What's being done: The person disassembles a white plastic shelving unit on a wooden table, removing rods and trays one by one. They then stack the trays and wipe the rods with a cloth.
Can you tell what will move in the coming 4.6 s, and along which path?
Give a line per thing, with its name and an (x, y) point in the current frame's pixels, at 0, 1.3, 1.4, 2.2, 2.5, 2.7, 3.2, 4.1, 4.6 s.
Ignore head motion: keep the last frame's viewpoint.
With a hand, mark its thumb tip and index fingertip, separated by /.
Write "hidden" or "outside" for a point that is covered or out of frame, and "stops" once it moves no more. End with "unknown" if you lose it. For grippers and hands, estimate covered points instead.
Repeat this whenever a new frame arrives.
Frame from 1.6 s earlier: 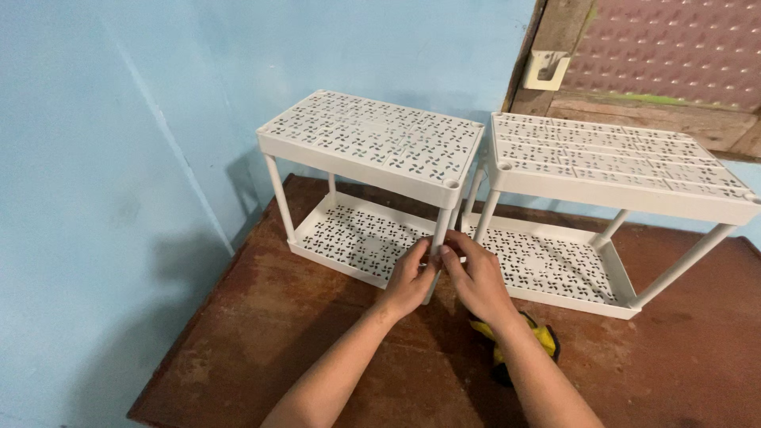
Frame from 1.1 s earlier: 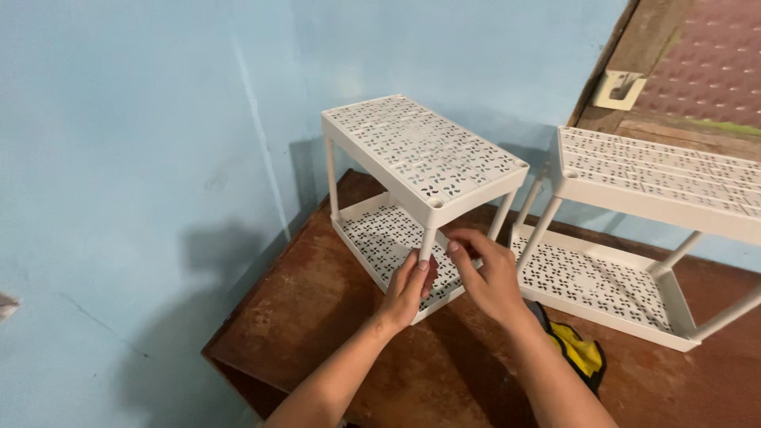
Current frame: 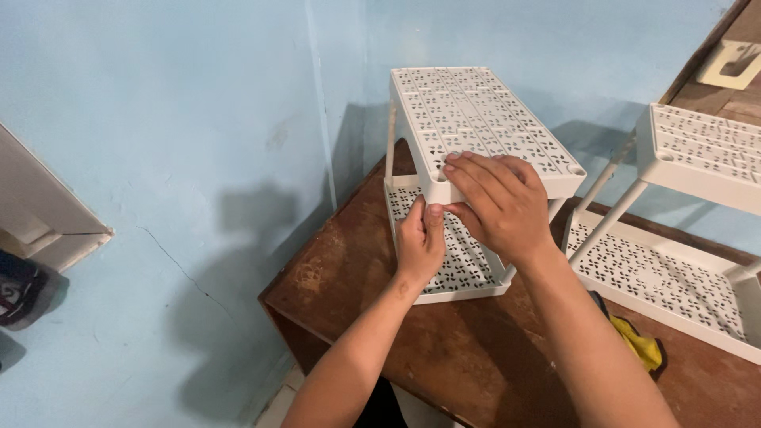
white perforated plastic tray: (482, 128) (550, 216) (552, 217) (558, 213) stops
white perforated plastic tray: (452, 250) (404, 200) (408, 202) (416, 177) (406, 188) (408, 186) (406, 186) (403, 184) (435, 190)
white plastic rod: (428, 232) (486, 245) (490, 248) (490, 231) (494, 244) (495, 246) (498, 248) (532, 261) (665, 347)
white plastic rod: (541, 226) (453, 304) (458, 304) (449, 298) stops
white plastic rod: (391, 137) (474, 128) (476, 128) (489, 127) stops
white plastic rod: hidden (450, 189) (454, 188) (468, 188) stops
left hand: (438, 203)/(442, 205) (573, 269)/(541, 255) (575, 271)/(545, 258) (424, 233)/(428, 208) (405, 240)/(414, 205) (404, 245)/(415, 209) (405, 246)/(412, 209) (409, 234)/(416, 206) (559, 327)/(571, 297)
right hand: (444, 200)/(449, 165) (568, 270)/(599, 262) (571, 275)/(598, 267) (491, 247)/(503, 217) (415, 243)/(424, 224) (408, 239)/(417, 224) (404, 240)/(418, 224) (449, 243)/(461, 227) (579, 349)/(572, 311)

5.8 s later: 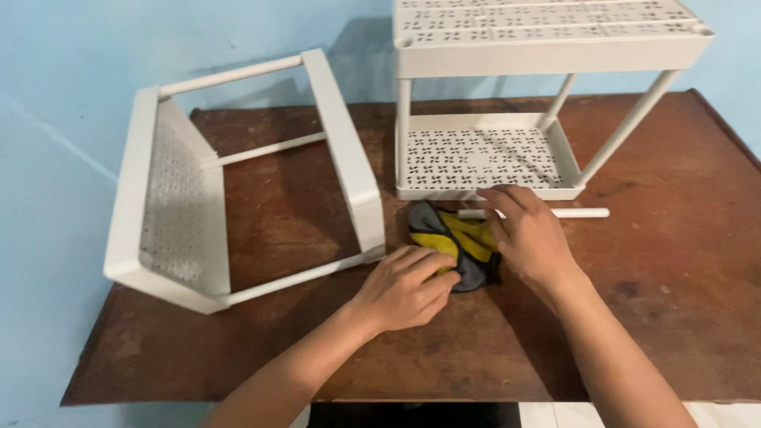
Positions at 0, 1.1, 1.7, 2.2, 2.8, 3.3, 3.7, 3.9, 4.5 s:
white perforated plastic tray: (344, 149) (333, 133) (342, 136) (348, 136) (348, 136) (334, 140) (342, 144) stops
white perforated plastic tray: (169, 202) (169, 202) (169, 202) (169, 202) (169, 202) (169, 202) (169, 202) (145, 192) (149, 182)
white plastic rod: (297, 278) (284, 255) (281, 256) (279, 261) (286, 261) (277, 267) (265, 273) (268, 277) (276, 271)
left hand: (449, 286)/(452, 279) (344, 241)/(333, 235) (349, 247)/(327, 247) (352, 257)/(327, 262) (329, 261)/(331, 247) (321, 267)/(326, 249) (200, 298)/(196, 292) (177, 288)/(134, 264) (198, 276)/(131, 242)
right hand: (493, 219)/(484, 194) (361, 239)/(370, 192) (353, 231)/(369, 190) (341, 241)/(358, 203) (350, 232)/(367, 204) (345, 240)/(378, 202) (274, 300)/(269, 277) (232, 303)/(223, 274) (208, 290)/(217, 267)

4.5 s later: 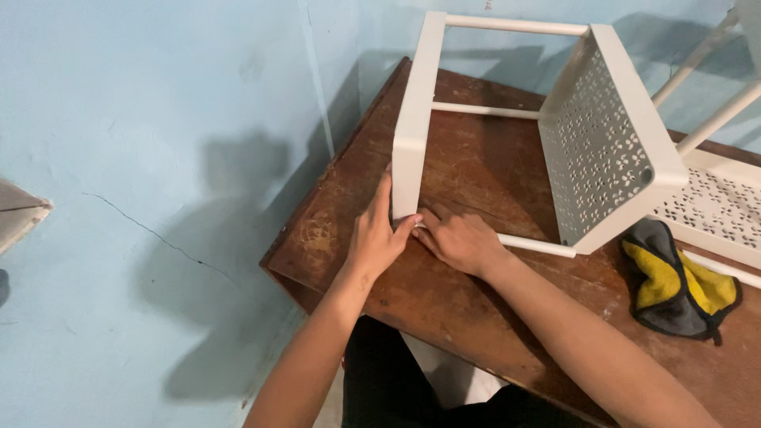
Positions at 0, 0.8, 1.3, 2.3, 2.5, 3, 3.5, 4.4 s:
white perforated plastic tray: (606, 143) (606, 143) (606, 143) (590, 147) (608, 152) (551, 122) (498, 102) (448, 140)
white perforated plastic tray: (417, 117) (410, 111) (437, 120) (452, 127) (468, 123) (431, 110) (433, 86) (436, 34)
white plastic rod: (497, 239) (508, 254) (595, 293) (719, 262) (717, 266) (702, 264) stops
white plastic rod: (517, 25) (517, 25) (517, 25) (514, 40) (541, 42) (514, 14) hidden hidden
white plastic rod: (485, 111) (485, 111) (485, 111) (505, 121) (524, 123) hidden hidden hidden
left hand: (419, 216)/(387, 164) (410, 209)/(376, 166) (476, 249)/(484, 238) (593, 239)/(581, 226) (601, 242)/(587, 225) (529, 202)/(485, 144) (409, 141)/(394, 106) (340, 157)/(331, 134)
right hand: (418, 232)/(427, 214) (451, 246)/(449, 230) (560, 282)/(546, 252) (717, 268)/(692, 240) (716, 266)/(699, 246) (639, 229)/(646, 194) (586, 160)/(600, 127) (519, 239)/(525, 239)

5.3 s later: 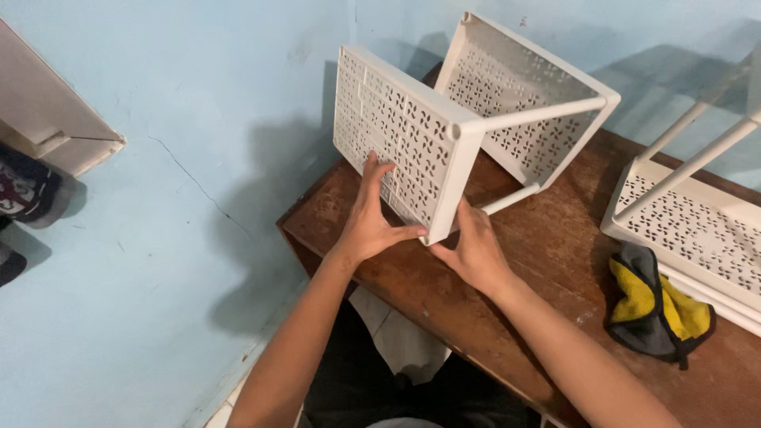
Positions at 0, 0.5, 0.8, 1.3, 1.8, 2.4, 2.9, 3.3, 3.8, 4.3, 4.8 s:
white perforated plastic tray: (398, 140) (369, 133) (373, 135) (390, 133) (386, 134) (387, 128) (388, 127) (376, 131) stops
white perforated plastic tray: (523, 101) (515, 112) (521, 119) (537, 129) (537, 129) (537, 129) (537, 129) (548, 128) (562, 139) stops
white plastic rod: (541, 113) (487, 141) (475, 161) (467, 160) (465, 168) (473, 169) (479, 163) (463, 158) (481, 154) (474, 155) (470, 156)
white plastic rod: (497, 204) (457, 219) (454, 225) (440, 230) stops
left hand: (425, 233)/(390, 162) (390, 234)/(348, 156) (390, 237)/(355, 157) (395, 221)/(352, 137) (392, 189)/(377, 147) (395, 195)/(373, 149) (395, 177)/(381, 140) (501, 189)/(519, 158) (540, 172)/(561, 160) (561, 183)/(543, 167) (561, 197)/(541, 170)
right hand: (430, 245)/(455, 182) (389, 239)/(385, 200) (387, 237)/(386, 228) (405, 187)/(405, 168) (377, 176)/(388, 165) (378, 177)/(390, 163) (430, 177)/(433, 148) (546, 179)/(572, 130) (560, 189)/(589, 145) (561, 198)/(586, 150) (567, 205)/(580, 155)

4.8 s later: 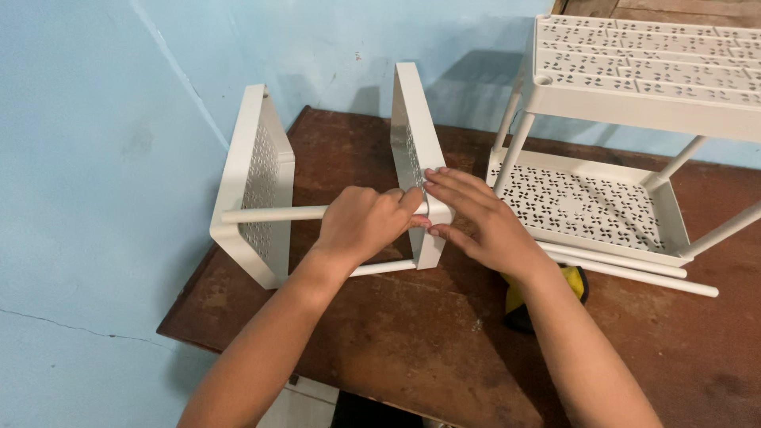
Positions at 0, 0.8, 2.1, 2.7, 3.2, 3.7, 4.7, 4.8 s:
white perforated plastic tray: (420, 164) (425, 157) (425, 157) (425, 157) (425, 157) (411, 160) (405, 144) (409, 143)
white plastic rod: (323, 213) (390, 234) (638, 278) (619, 274) (593, 268) stops
white plastic rod: (360, 270) (360, 270) (360, 270) (360, 270) (360, 270) (350, 271) (338, 246) (340, 247)
yellow and grey cloth: (559, 295) (559, 295) (559, 295) (559, 295) (515, 291) (479, 273) stops
left hand: (428, 226)/(401, 204) (470, 254)/(469, 228) (580, 280)/(580, 248) (558, 266)/(560, 245) (507, 280)/(510, 267) (392, 268)/(392, 241) (394, 247)/(388, 230) (395, 248)/(387, 233)
right hand: (433, 234)/(425, 184) (488, 282)/(482, 215) (716, 299)/(719, 285) (675, 286)/(702, 275) (643, 270)/(659, 252) (414, 258)/(441, 217) (395, 233)/(426, 201) (397, 232)/(430, 202)

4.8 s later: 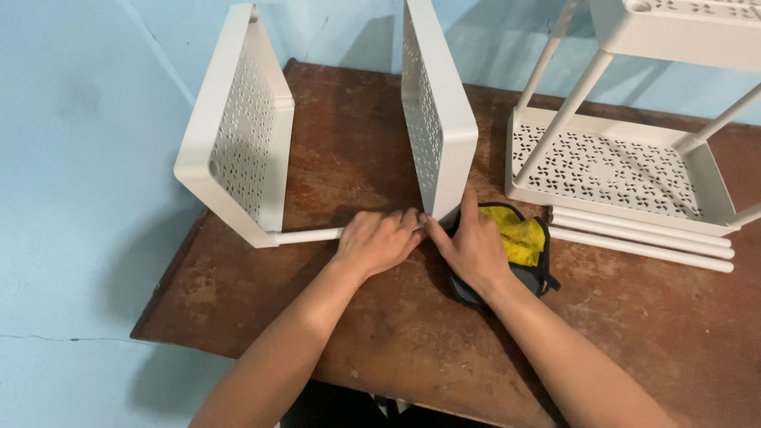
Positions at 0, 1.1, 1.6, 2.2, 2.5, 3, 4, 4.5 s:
white perforated plastic tray: (439, 109) (443, 101) (452, 109) (442, 133) (443, 135) (435, 138) stops
white plastic rod: (350, 233) (343, 232) (337, 239) (337, 239) (337, 239) (351, 241) (386, 241) (393, 239)
left hand: (419, 233)/(407, 217) (406, 243)/(406, 225) (422, 223)/(428, 181) (376, 197)/(404, 187) (391, 200)/(403, 182) (309, 240)/(314, 236) (279, 233)/(227, 196) (281, 230)/(229, 194)
right hand: (425, 216)/(462, 180) (434, 211)/(477, 165) (437, 192)/(479, 164) (465, 208)/(471, 195) (463, 207)/(464, 198) (348, 267)/(343, 238) (290, 255)/(297, 239) (291, 254)/(303, 235)

